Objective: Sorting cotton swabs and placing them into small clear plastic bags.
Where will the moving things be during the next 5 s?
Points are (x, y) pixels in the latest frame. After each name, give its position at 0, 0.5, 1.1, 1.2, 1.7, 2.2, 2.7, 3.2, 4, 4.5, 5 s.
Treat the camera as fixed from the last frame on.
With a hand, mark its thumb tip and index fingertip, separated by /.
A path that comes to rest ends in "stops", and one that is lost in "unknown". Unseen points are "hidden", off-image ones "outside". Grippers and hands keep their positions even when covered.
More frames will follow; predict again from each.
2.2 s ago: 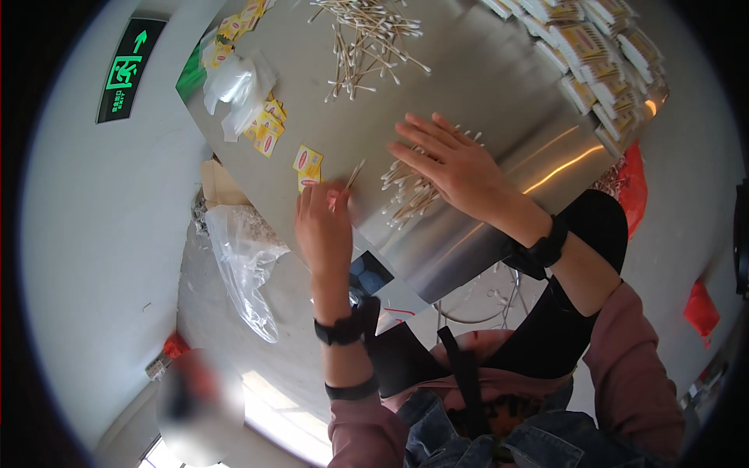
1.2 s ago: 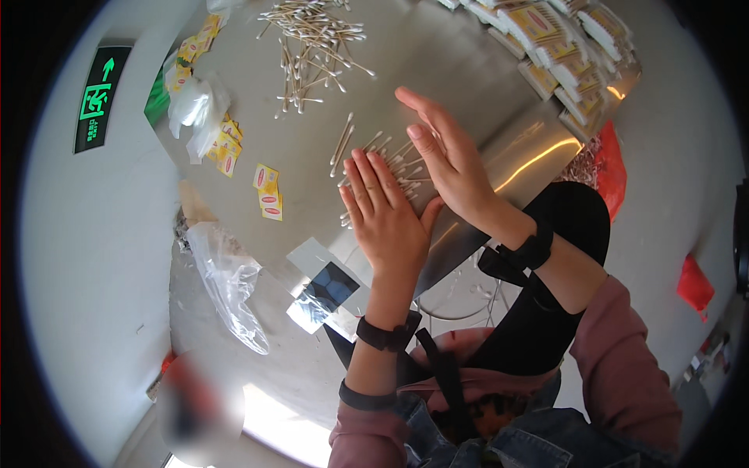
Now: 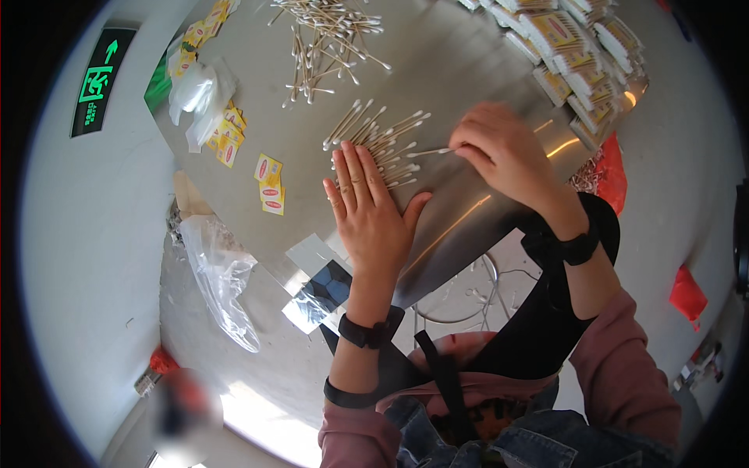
bunch of cotton swabs: (382, 150) (384, 153) (407, 182) (406, 181) (403, 186) (403, 186) (411, 186) (406, 194) (406, 194) (394, 194) (396, 187)
left hand: (430, 191)/(361, 147) (453, 230)/(356, 158) (461, 211)/(383, 170) (454, 204)/(381, 165) (370, 171)/(359, 162) (371, 191)/(370, 181) (437, 202)/(378, 169) (384, 159)/(379, 155) (462, 302)/(464, 291) (418, 229)/(413, 220) (394, 222)/(389, 209)
right hand: (464, 149)/(466, 145) (420, 201)/(421, 196) (428, 146)/(419, 140) (424, 149)/(410, 142) (426, 136)/(411, 136) (438, 133)/(425, 135) (417, 128)/(407, 127) (395, 152)/(398, 145) (415, 148)/(416, 148) (434, 187)/(428, 183) (428, 174)/(417, 171)

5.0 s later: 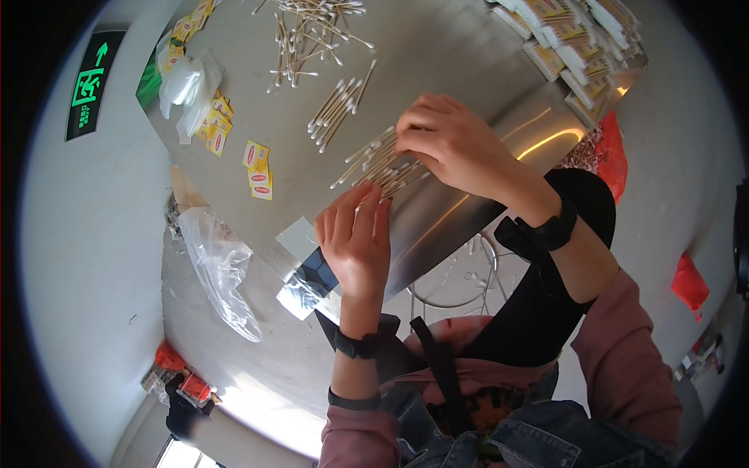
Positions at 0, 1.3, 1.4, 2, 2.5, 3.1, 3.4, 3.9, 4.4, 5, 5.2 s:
bunch of cotton swabs: (382, 167) (385, 205) (386, 205) (392, 196) (392, 196) (385, 205) (386, 202) (390, 183) (397, 206) stops
left hand: (383, 204)/(377, 190) (327, 223)/(318, 186) (329, 222)/(321, 184) (410, 222)/(396, 218) (404, 226)/(396, 228) (335, 226)/(314, 193) (339, 224)/(319, 190) (428, 195)/(361, 160) (375, 204)/(367, 207) (572, 230)/(587, 217) (487, 232)/(488, 224)
right hand: (416, 154)/(405, 150) (416, 170)/(399, 143) (415, 171)/(399, 144) (438, 148)/(429, 126) (432, 149)/(422, 129) (408, 173)/(387, 147) (409, 175)/(390, 148) (443, 144)/(414, 125) (441, 140)/(410, 130) (441, 133)/(411, 123) (447, 129)/(419, 121)

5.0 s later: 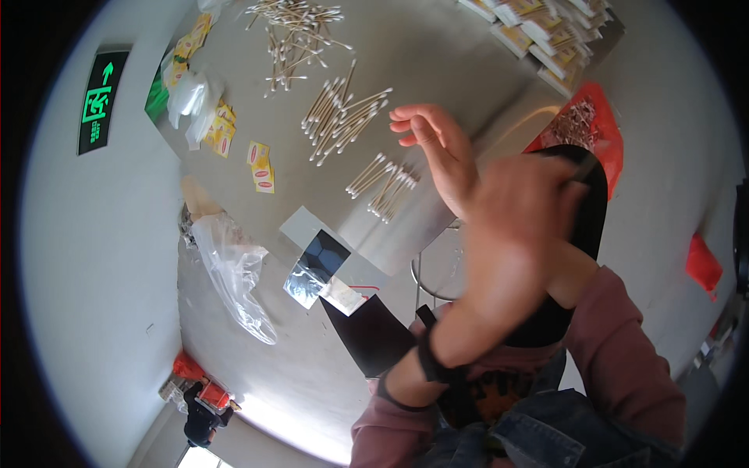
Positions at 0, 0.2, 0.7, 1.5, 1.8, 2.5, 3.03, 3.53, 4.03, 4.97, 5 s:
left hand: (551, 190)/(561, 172) (469, 199)/(465, 188) (387, 195)/(380, 195) (355, 172)/(350, 169) (406, 201)/(356, 165) (388, 204)/(379, 202) (385, 208)/(376, 210) (381, 208)/(369, 207) (341, 218)/(321, 185) (404, 209)/(398, 207) (404, 209)/(398, 208)
right hand: (420, 115)/(396, 111) (426, 112)/(404, 109) (420, 115)/(402, 112) (404, 154)/(399, 144) (410, 168)/(399, 162) (638, 139)/(638, 133) (398, 130)/(384, 120) (418, 125)/(408, 119) (405, 154)/(381, 133) (460, 93)/(431, 88) (460, 93)/(431, 87)

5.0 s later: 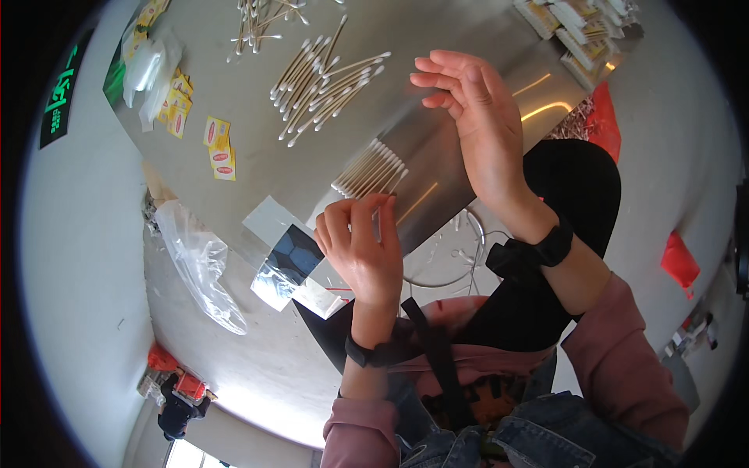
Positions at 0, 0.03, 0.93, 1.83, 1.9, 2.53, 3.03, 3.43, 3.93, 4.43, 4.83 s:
left hand: (387, 202)/(379, 200) (387, 202)/(380, 201) (365, 261)/(362, 259) (339, 122)/(331, 118) (338, 127)/(332, 124) (266, 187)/(269, 149) (325, 162)/(312, 152) (320, 151)/(315, 154) (328, 168)/(321, 167) (321, 154)/(314, 158) (322, 163)/(318, 152)
right hand: (478, 65)/(435, 55) (478, 65)/(435, 55) (465, 64)/(429, 57) (445, 63)/(420, 62) (443, 63)/(419, 62) (367, 92)/(351, 85) (384, 82)/(353, 79) stops

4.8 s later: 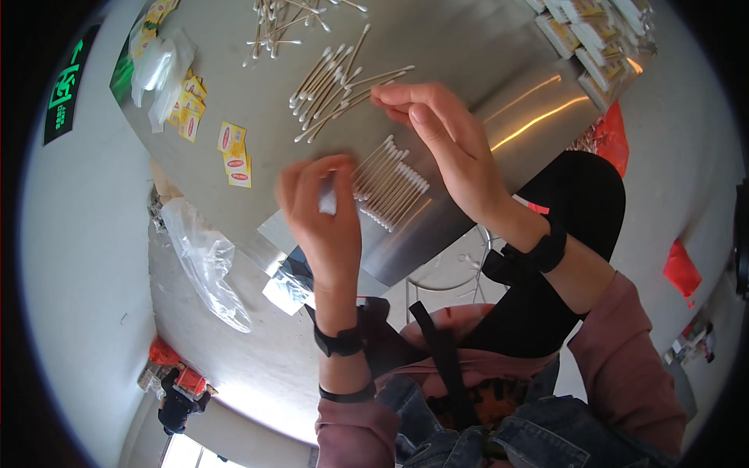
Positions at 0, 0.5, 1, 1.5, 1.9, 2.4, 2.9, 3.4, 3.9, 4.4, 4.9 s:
left hand: (342, 173)/(338, 162) (312, 231)/(292, 181) (343, 235)/(311, 183) (340, 200)/(333, 200) (371, 190)/(365, 190) (363, 198)/(356, 196) (600, 237)/(613, 228) (307, 184)/(295, 149) (323, 224)/(304, 174) (303, 223)/(298, 173) (360, 209)/(331, 196)
right hand: (419, 107)/(384, 97) (416, 137)/(375, 114) (409, 164)/(378, 130) (436, 110)/(396, 101) (439, 101)/(408, 92) (440, 99)/(406, 92) (485, 63)/(429, 72) (465, 81)/(411, 86) (415, 149)/(382, 123) (407, 134)/(372, 125) (387, 169)/(367, 139)

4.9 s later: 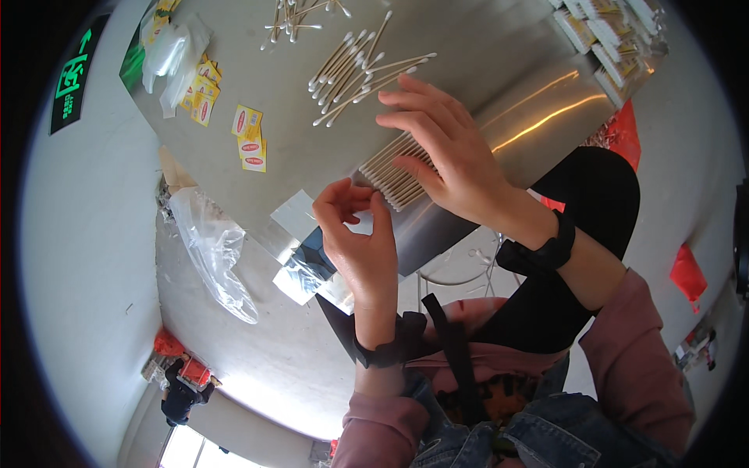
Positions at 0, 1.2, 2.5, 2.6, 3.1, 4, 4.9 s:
bunch of cotton swabs: (396, 171) (396, 171) hidden hidden hidden hidden (410, 178)
left hand: (378, 196)/(349, 182) (452, 222)/(384, 174) unknown
right hand: (406, 157)/(389, 125) (471, 118)/(456, 121) (460, 149)/(457, 163) (458, 143)/(455, 159) (453, 138)/(447, 150) (450, 133)/(436, 138) (462, 113)/(448, 101)

